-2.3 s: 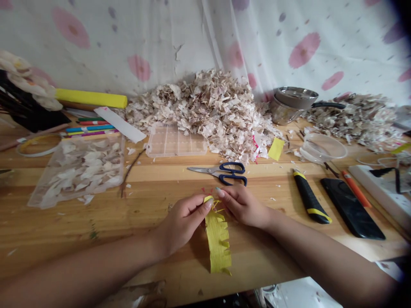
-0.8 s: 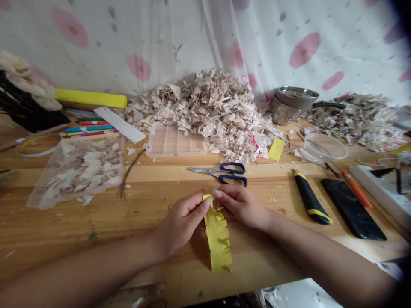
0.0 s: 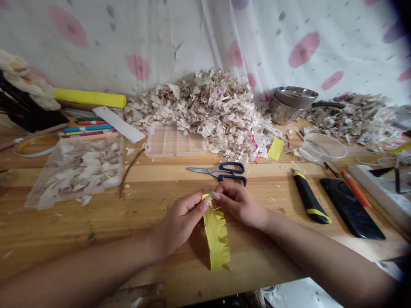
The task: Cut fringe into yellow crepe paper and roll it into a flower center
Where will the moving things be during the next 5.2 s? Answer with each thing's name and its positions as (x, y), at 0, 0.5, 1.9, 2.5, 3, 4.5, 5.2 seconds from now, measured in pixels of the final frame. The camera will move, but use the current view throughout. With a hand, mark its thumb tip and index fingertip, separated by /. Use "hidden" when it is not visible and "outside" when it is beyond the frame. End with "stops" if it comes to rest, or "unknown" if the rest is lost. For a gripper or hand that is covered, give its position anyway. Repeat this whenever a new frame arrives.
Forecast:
yellow fringed crepe paper strip: (216, 234) (216, 233) (212, 242) (213, 242) (213, 239) (217, 219) (217, 217)
left hand: (210, 200)/(212, 212) (210, 199)/(208, 213) (216, 207)/(226, 213) (216, 207)/(228, 212) (215, 205)/(227, 212) (206, 191)/(205, 201) (206, 191)/(206, 201)
right hand: (212, 194)/(216, 204) (211, 200)/(218, 202) (213, 194)/(219, 210) (215, 189)/(223, 210) (213, 193)/(218, 204) (212, 206)/(210, 197) (215, 204)/(210, 200)

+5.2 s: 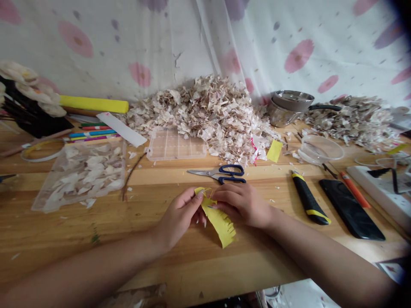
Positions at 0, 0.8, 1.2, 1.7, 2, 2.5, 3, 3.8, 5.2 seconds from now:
yellow fringed crepe paper strip: (217, 218) (216, 223) (210, 229) (208, 232) (214, 229) (211, 229) (214, 223) (216, 222) (203, 221)
left hand: (206, 193)/(206, 203) (209, 203)/(212, 210) (207, 206)/(212, 210) (207, 206)/(213, 209) (211, 208)/(213, 215) (211, 209)/(217, 212) (211, 203)/(213, 209) (214, 204)/(216, 201) (216, 201)/(213, 200)
right hand: (215, 206)/(210, 202) (218, 206)/(214, 201) (217, 211)/(211, 204) (217, 210)/(212, 206) (216, 209)/(212, 204) (217, 211)/(213, 209) (215, 199)/(216, 203) (212, 192)/(218, 204) (212, 197)/(215, 203)

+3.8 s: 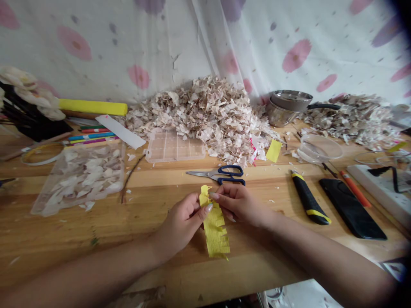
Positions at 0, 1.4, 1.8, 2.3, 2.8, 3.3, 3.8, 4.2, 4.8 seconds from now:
yellow fringed crepe paper strip: (215, 223) (202, 223) (199, 218) (199, 217) (200, 216) (198, 216) (204, 220) (200, 220) (196, 215)
left hand: (213, 206)/(214, 202) (214, 202)/(212, 201) (208, 197)/(207, 198) (208, 197)/(208, 197) (206, 195)/(207, 197) (206, 193)/(207, 197) (212, 204)/(213, 200) (209, 201)/(209, 196) (206, 195)/(205, 194)
right hand: (210, 194)/(216, 205) (210, 198)/(213, 204) (219, 201)/(212, 198) (221, 201)/(213, 194) (222, 202)/(214, 201) (216, 199)/(216, 203) (214, 197)/(217, 198) (218, 200)/(221, 200) (209, 204)/(209, 196)

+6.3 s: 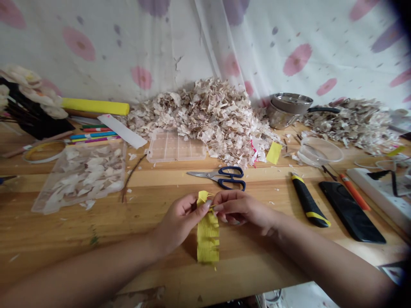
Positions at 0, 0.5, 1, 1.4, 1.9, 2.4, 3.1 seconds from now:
yellow fringed crepe paper strip: (207, 229) (205, 228) (192, 232) (193, 238) (205, 244) (220, 242) (224, 231)
left hand: (212, 205)/(215, 205) (210, 198)/(213, 198) (214, 202)/(213, 203) (218, 215)/(220, 215) (218, 210)/(218, 214) (214, 211)/(216, 210) (213, 204)/(212, 209)
right hand: (216, 211)/(217, 212) (213, 205)/(214, 209) (215, 211)/(206, 205) (218, 224)/(207, 220) (216, 209)/(207, 208) (218, 205)/(206, 205) (220, 195)/(220, 194)

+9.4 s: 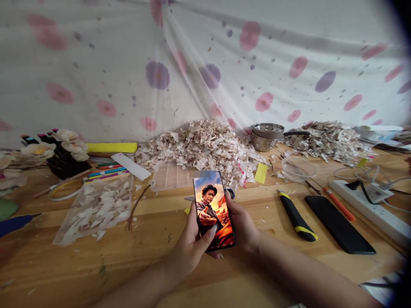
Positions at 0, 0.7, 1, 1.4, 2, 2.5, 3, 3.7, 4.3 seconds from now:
smartphone with lit screen: (214, 211) (221, 220) (215, 215) (211, 212) (211, 211) (213, 211) (215, 212) (215, 211) (219, 215)
left hand: (218, 229)/(201, 197) (227, 261)/(217, 203) (223, 251)/(206, 200) (219, 242)/(199, 196) (219, 242)/(197, 196) (218, 244)/(201, 197) (219, 254)/(203, 194) (215, 253)/(200, 197) (220, 258)/(203, 201)
right hand: (226, 191)/(200, 213) (230, 185)/(220, 192) (220, 199)/(213, 198) (217, 226)/(208, 200) (217, 226)/(208, 200) (225, 192)/(209, 199) (221, 200)/(211, 198) (222, 195)/(212, 198) (229, 186)/(214, 190)

